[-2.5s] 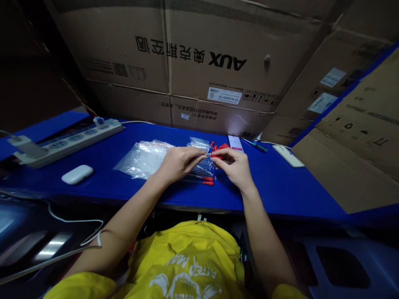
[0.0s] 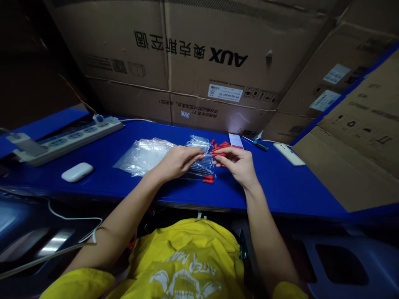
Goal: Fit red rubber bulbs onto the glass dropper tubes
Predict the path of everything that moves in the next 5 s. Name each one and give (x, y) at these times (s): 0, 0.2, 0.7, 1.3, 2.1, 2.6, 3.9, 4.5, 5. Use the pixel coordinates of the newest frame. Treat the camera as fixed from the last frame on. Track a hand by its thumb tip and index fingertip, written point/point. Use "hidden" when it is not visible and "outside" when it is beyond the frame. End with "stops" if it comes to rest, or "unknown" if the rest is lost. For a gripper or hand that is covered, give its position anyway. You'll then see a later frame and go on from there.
red rubber bulb: (219, 154) (220, 155) (222, 152) (223, 157) (223, 156) (221, 155) (220, 158) (225, 154) (228, 155)

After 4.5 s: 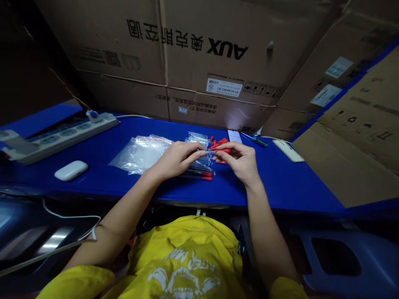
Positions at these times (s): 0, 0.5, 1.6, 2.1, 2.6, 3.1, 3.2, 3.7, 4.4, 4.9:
clear glass dropper tube: (203, 151) (205, 151) (208, 150) (213, 153) (213, 153) (214, 155) (214, 155) (214, 153) stops
red rubber bulb: (223, 151) (227, 152) (225, 149) (224, 148) (227, 145) (227, 145) (228, 145) (228, 143) (223, 143) (228, 143)
left hand: (205, 152)/(203, 157) (202, 152)/(195, 161) (206, 154)/(203, 154) (213, 156)/(211, 162) (214, 153)/(208, 167) (215, 155)/(208, 168) (215, 155)/(208, 167) (217, 152)/(211, 164) (216, 150)/(211, 165) (219, 151)/(214, 166)
right hand: (215, 153)/(216, 150) (218, 155)/(220, 151) (229, 142)/(227, 149) (228, 140)/(225, 145) (231, 142)/(225, 145) (228, 143)/(225, 148) (228, 143)/(225, 148) (229, 140)/(223, 147) (228, 138)/(218, 145) (222, 146)/(218, 147)

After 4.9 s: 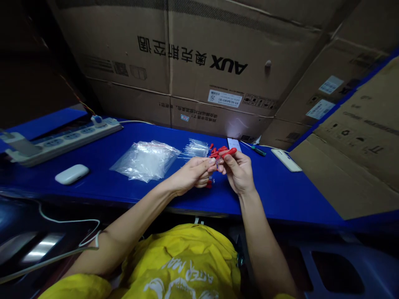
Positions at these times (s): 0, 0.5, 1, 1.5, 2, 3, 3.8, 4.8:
clear glass dropper tube: (213, 159) (214, 162) (203, 144) (218, 161) (208, 167) (214, 167) (217, 163) (214, 163)
red rubber bulb: (229, 152) (225, 159) (206, 159) (206, 163) (195, 166) (203, 162) (205, 159) (203, 156)
left hand: (220, 160)/(214, 173) (219, 161)/(212, 172) (210, 150)/(211, 157) (213, 168)/(207, 172) (204, 166)/(195, 174) (207, 167)/(205, 168) (208, 160)/(206, 160) (208, 161)/(210, 156)
right hand: (223, 155)/(218, 155) (227, 150)/(222, 155) (204, 162)/(211, 164) (225, 154)/(223, 156) (211, 168)/(209, 177) (211, 165)/(210, 176) (216, 163)/(212, 170) (212, 165)/(209, 166)

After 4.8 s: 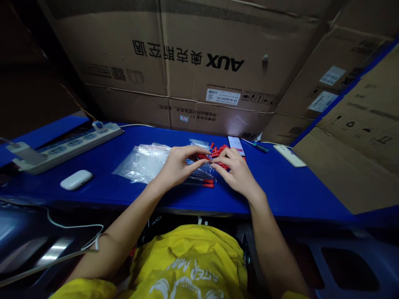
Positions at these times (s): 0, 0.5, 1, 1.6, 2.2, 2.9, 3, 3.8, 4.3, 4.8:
clear glass dropper tube: (215, 162) (197, 169) (191, 177) (192, 178) hidden hidden hidden hidden hidden hidden
red rubber bulb: (203, 156) (214, 169) (208, 180) stops
red rubber bulb: hidden hidden hidden hidden (222, 168) (222, 168) (221, 168) (221, 167) (220, 158) (220, 156)
left hand: (208, 160)/(210, 155) (209, 170)/(208, 169) (202, 180)/(203, 179) (204, 184)/(206, 179) (206, 183)/(207, 176) (206, 162)/(205, 164) stops
right hand: (213, 164)/(210, 165) (219, 161)/(215, 156) (212, 175)/(211, 175) (213, 170)/(213, 172) (224, 159)/(225, 162) (221, 167)/(218, 162) (222, 169)/(220, 166) (222, 167)/(221, 167) (218, 161)/(219, 159) (217, 160)/(218, 159)

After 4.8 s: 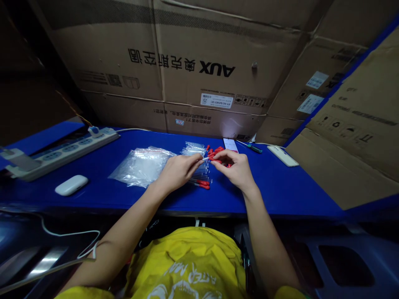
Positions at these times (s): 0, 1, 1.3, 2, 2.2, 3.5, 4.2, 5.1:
clear glass dropper tube: (200, 160) (199, 159) (199, 159) (200, 161) (202, 162) (202, 159) (201, 159) (213, 159)
red rubber bulb: (214, 158) (212, 156) (212, 156) (213, 158) (214, 158) (217, 154) (213, 146) (200, 156)
left hand: (203, 162)/(200, 164) (201, 161)/(201, 163) (202, 163)/(202, 165) (204, 164)/(202, 166) (205, 164)/(203, 167) (207, 161)/(207, 173) (206, 154)/(203, 166) (202, 158)/(207, 154)
right hand: (211, 162)/(213, 161) (208, 158)/(212, 158) (208, 160)/(211, 158) (217, 152)/(220, 167) (215, 151)/(219, 166) (212, 154)/(208, 155) (204, 155)/(204, 157) (213, 160)/(211, 166)

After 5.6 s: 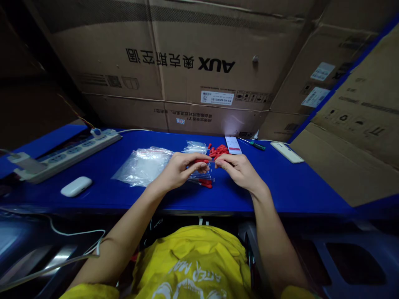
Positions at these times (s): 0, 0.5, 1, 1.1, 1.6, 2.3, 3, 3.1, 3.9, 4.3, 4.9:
left hand: (206, 164)/(211, 162) (203, 161)/(202, 157) (207, 164)/(207, 160) (207, 164)/(206, 161) (208, 165)/(207, 163) (203, 159)/(202, 154) (205, 163)/(204, 159) (206, 163)/(205, 160) (208, 165)/(207, 163) (208, 165)/(208, 164) (204, 161)/(202, 155)

